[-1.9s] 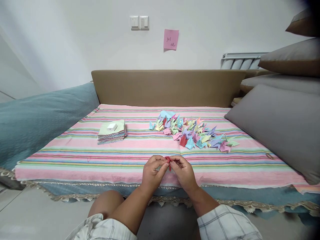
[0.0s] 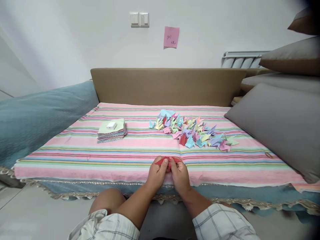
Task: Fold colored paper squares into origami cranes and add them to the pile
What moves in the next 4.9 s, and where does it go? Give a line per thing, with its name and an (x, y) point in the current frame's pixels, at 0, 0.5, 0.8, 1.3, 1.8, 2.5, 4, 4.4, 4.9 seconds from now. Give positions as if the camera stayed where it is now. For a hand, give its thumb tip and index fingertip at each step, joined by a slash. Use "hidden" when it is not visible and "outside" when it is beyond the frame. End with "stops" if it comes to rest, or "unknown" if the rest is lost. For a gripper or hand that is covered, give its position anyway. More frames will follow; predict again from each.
red origami crane: (169, 163) (167, 161) (166, 161) (165, 160) (167, 158) (165, 154) (159, 131) stops
left hand: (168, 159)/(167, 167) (164, 156)/(165, 165) (162, 154)/(163, 166) (161, 154)/(161, 163) (159, 153)/(160, 156) (159, 153)/(159, 160) (149, 147)/(151, 152) (148, 147)/(151, 150) (116, 133)/(115, 131)
right hand: (171, 158)/(168, 162) (171, 157)/(170, 167) (171, 156)/(170, 165) (174, 154)/(172, 160) (179, 152)/(177, 157) (169, 158)/(170, 156) (162, 132)/(161, 136) (162, 139)/(162, 140) (167, 156)/(167, 157)

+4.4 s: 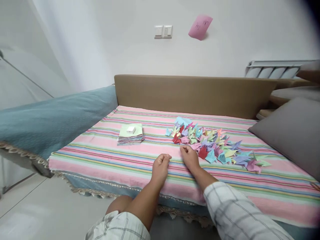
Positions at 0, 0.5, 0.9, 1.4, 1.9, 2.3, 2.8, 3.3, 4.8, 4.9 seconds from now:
light green paper square: (130, 131) (130, 131) (136, 129) (136, 126) (136, 127) (136, 125) (139, 125) (147, 119) (184, 168) (184, 167)
left hand: (170, 155)/(171, 159) (136, 136)/(135, 134) (137, 138)/(136, 133) (136, 133)/(133, 134) (136, 132)/(133, 132) (136, 129)/(135, 132) (133, 124)/(133, 126) (143, 122)/(142, 121) (168, 175)/(166, 164) (168, 172)/(166, 164)
right hand: (181, 148)/(180, 149) (187, 167)/(185, 167) (186, 168)/(184, 168) (186, 167)/(185, 167) (186, 167)/(185, 168) (186, 167)/(185, 168) (186, 167)/(184, 168) (187, 166)/(184, 168) (200, 173)/(194, 166) (200, 173)/(193, 166)

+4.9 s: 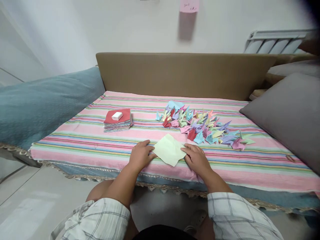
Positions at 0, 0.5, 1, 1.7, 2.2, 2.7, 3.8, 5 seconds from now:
left hand: (155, 156)/(154, 149) (152, 151)/(151, 152) (152, 149)/(150, 152) (164, 157)/(169, 153) (174, 173)/(176, 155) stops
right hand: (187, 154)/(180, 149) (184, 154)/(181, 154) (184, 150)/(185, 155) (183, 151)/(187, 156) (186, 150)/(186, 151) (186, 159)/(177, 153) (186, 155)/(184, 152) (182, 147)/(186, 152)

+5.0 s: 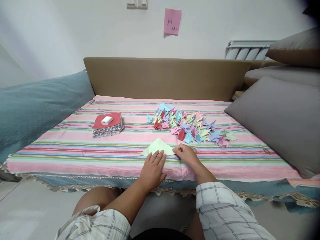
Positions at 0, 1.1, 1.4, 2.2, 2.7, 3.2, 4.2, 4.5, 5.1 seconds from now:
left hand: (166, 174)/(167, 155) (166, 174)/(172, 155) (166, 174)/(171, 155) (164, 174)/(166, 156) (151, 171)/(152, 156) (140, 167)/(139, 157) (150, 167)/(152, 156) (140, 158)/(138, 160) (144, 156)/(145, 153)

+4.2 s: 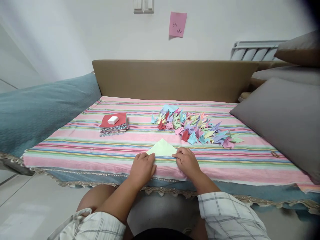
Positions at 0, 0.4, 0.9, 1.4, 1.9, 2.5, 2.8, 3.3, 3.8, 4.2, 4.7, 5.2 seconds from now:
light green paper square: (162, 149) (162, 149) (164, 148) (164, 156) (165, 150) (164, 155) (164, 153) (164, 148) stops
left hand: (154, 166)/(156, 155) (145, 157)/(142, 159) (148, 155)/(150, 152) (154, 155)/(158, 149) (157, 159)/(161, 159) (152, 160)/(156, 153) (151, 159)/(152, 155) (150, 152)/(146, 154) (149, 151)/(145, 148) (168, 170)/(167, 154) (168, 171)/(167, 154) unknown
right hand: (179, 158)/(172, 156) (187, 155)/(182, 156) (180, 155)/(179, 153) (181, 157)/(174, 155) (169, 167)/(165, 162) (176, 162)/(172, 156) (181, 158)/(176, 156) (179, 153)/(180, 156) (178, 153)/(182, 157) (178, 154)/(182, 157) (173, 158)/(170, 152) (179, 158)/(177, 158)

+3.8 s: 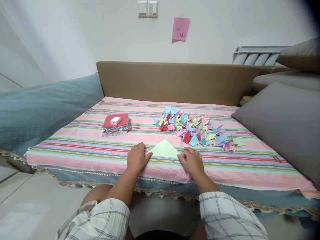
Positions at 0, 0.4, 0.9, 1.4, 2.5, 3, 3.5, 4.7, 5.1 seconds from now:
left hand: (150, 152)/(146, 149) (170, 172)/(168, 155) (169, 173)/(168, 156) unknown
right hand: (180, 155)/(183, 159) (180, 155)/(183, 159) (175, 160)/(171, 154) (180, 160)/(178, 159) (174, 163)/(168, 159) (174, 162)/(169, 161) stops

